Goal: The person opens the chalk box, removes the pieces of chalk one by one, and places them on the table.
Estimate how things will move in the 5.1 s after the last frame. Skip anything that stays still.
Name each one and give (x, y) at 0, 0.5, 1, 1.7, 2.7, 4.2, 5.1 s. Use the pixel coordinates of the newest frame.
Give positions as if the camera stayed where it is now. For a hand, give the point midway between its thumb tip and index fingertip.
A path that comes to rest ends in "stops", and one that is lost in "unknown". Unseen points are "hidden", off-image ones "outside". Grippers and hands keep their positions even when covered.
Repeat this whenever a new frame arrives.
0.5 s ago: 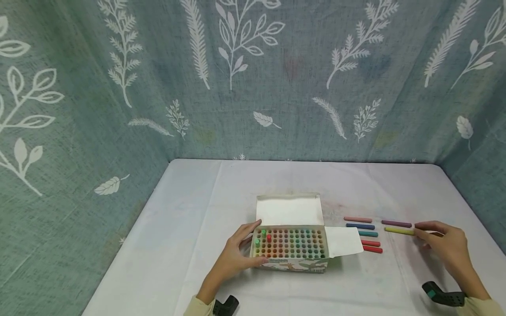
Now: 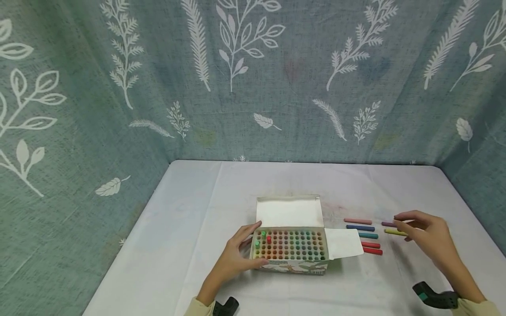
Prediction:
red chalk stick: (269, 239) (269, 239) (269, 239) (269, 239) (269, 239) (269, 237) (280, 229)
right hand: (383, 218) (362, 219) (337, 220) (297, 228) (260, 240) (257, 236) (270, 225)

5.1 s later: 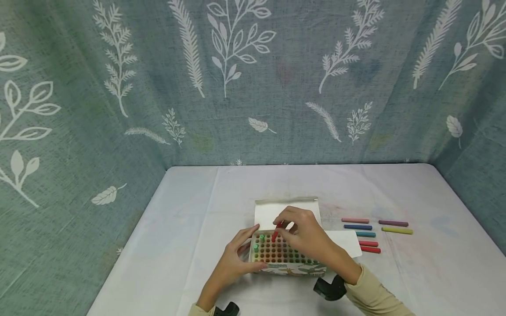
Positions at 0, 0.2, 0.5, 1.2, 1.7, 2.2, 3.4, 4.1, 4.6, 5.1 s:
red chalk stick: (276, 232) (279, 230) (290, 227) (309, 225) (323, 223) (343, 221) (382, 225) (393, 233) (400, 238) (400, 240)
right hand: (266, 228) (270, 226) (282, 223) (307, 221) (324, 217) (346, 215) (389, 220) (399, 227) (405, 233) (404, 236)

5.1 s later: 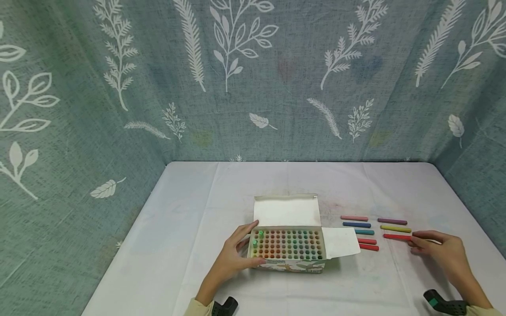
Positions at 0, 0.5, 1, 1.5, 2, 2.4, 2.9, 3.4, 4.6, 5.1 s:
right hand: (402, 234) (398, 229) (361, 219) (327, 220) (299, 227) (278, 233) (259, 235) (249, 236) (247, 232) (250, 226)

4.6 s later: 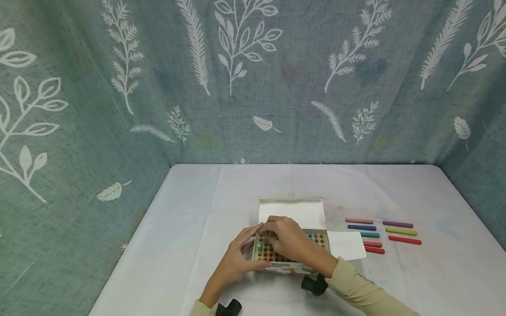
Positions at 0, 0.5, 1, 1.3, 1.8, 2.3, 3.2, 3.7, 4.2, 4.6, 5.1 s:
lime green chalk stick: (266, 236) (270, 229) (281, 221) (292, 219) (310, 215) (333, 219) (371, 228) (388, 234) (402, 239) (407, 244) (408, 248)
right hand: (252, 235) (255, 228) (271, 218) (284, 214) (305, 211) (332, 213) (375, 222) (394, 227) (407, 233) (412, 239) (413, 245)

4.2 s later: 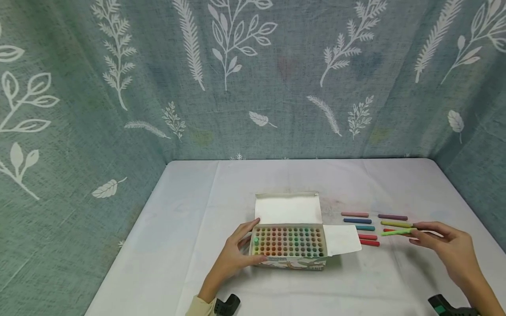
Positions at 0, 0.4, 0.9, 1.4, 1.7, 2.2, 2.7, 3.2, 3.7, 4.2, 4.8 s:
lime green chalk stick: (396, 232) (402, 237) (402, 240) stops
right hand: (402, 226) (407, 231) (407, 237) (406, 237) (405, 235) (379, 222) (342, 219) (312, 221) (286, 226) (261, 235) (245, 240)

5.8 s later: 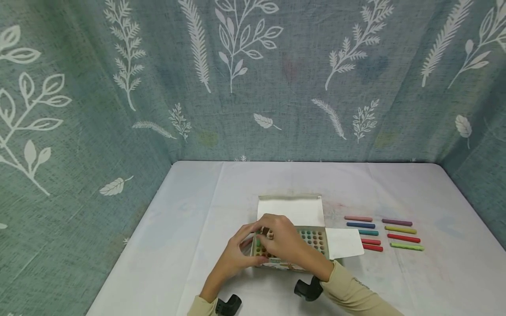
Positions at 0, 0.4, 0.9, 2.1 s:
mint green chalk stick: (259, 240) (267, 228) (292, 220) hidden
right hand: (245, 233) (257, 221) (285, 214) unknown

